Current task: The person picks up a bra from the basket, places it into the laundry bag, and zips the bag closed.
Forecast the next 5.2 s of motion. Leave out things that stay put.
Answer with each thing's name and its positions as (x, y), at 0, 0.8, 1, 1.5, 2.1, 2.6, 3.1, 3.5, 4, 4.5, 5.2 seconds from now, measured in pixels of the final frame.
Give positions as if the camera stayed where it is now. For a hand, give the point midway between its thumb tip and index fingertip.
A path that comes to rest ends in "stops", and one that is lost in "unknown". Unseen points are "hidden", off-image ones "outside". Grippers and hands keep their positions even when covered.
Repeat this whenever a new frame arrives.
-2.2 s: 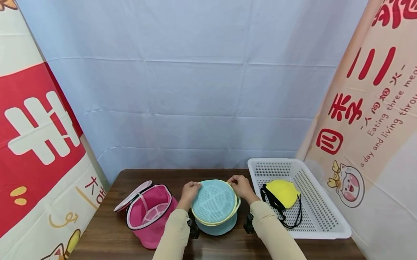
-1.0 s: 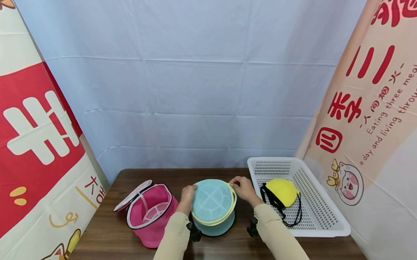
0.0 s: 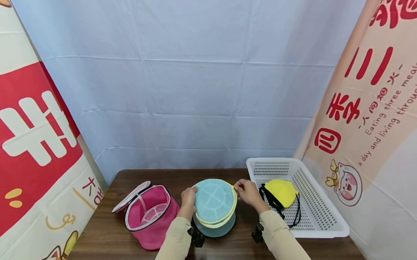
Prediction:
left hand: (202, 187) (199, 189) (200, 189) (199, 189) (198, 177) (201, 179) (205, 183) (203, 184) (201, 184) (199, 186) (197, 189)
right hand: (240, 187) (241, 193) (241, 193) (243, 192) (243, 189) (243, 188) (241, 188) (241, 187) (242, 192) (242, 193) (245, 200)

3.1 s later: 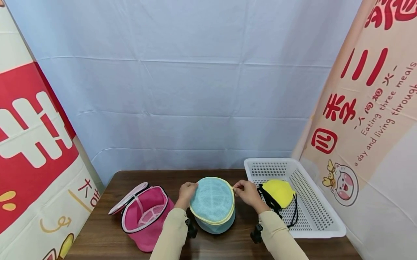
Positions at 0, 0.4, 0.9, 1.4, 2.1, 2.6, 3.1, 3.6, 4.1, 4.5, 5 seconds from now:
left hand: (202, 184) (201, 185) (198, 185) (197, 187) (194, 190) (192, 192) (195, 188) (202, 183) (203, 186) (202, 187) (199, 189)
right hand: (239, 188) (239, 188) (239, 192) (240, 194) (242, 201) (242, 202) (244, 198) (242, 192) (239, 188) stops

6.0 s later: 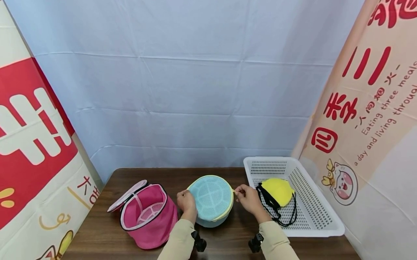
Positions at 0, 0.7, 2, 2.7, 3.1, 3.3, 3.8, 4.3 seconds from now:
left hand: (192, 192) (193, 191) (200, 180) (201, 180) (200, 181) (200, 182) (199, 183) (195, 183)
right hand: (241, 193) (241, 192) (236, 186) (234, 184) (234, 185) (234, 185) stops

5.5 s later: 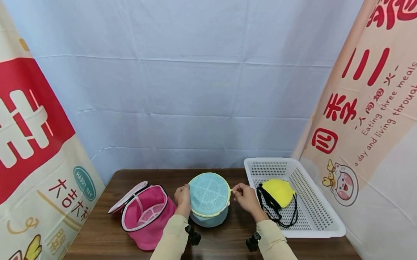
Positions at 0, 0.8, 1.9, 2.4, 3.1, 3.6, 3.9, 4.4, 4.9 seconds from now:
left hand: (192, 186) (197, 182) (196, 186) (198, 186) (200, 186) (200, 184) (201, 187) (187, 184) (171, 188)
right hand: (238, 190) (236, 185) (241, 187) (244, 188) (244, 188) (244, 191) (248, 189) (257, 185) (265, 184)

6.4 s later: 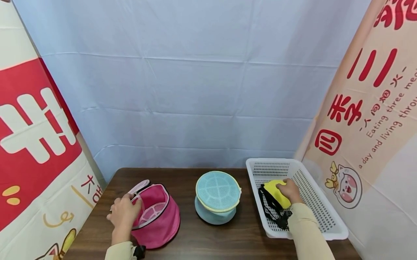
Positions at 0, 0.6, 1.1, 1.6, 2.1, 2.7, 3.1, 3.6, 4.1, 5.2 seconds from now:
pink mesh laundry bag: (154, 215) (153, 214) (155, 213) (157, 212) (158, 211) (161, 210) stops
yellow bra with black straps: (277, 195) (277, 194) (276, 193) (275, 194) (273, 190) (274, 190) (275, 186) (275, 184) (274, 180) (270, 167)
left hand: (141, 198) (134, 209) (136, 202) (139, 199) (142, 198) (146, 198) stops
right hand: (285, 183) (291, 192) (288, 198) (290, 196) (287, 194) (285, 191) (286, 187) (287, 184) (287, 180) (282, 167)

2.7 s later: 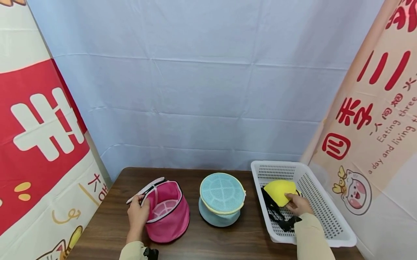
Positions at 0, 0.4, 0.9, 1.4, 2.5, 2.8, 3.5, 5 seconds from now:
yellow bra with black straps: (280, 194) (281, 190) (281, 187) (281, 183) (277, 170) (272, 166) (259, 161) (262, 152)
right hand: (290, 194) (292, 191) (293, 187) (293, 184) (288, 170) (284, 168) (271, 163) (274, 154)

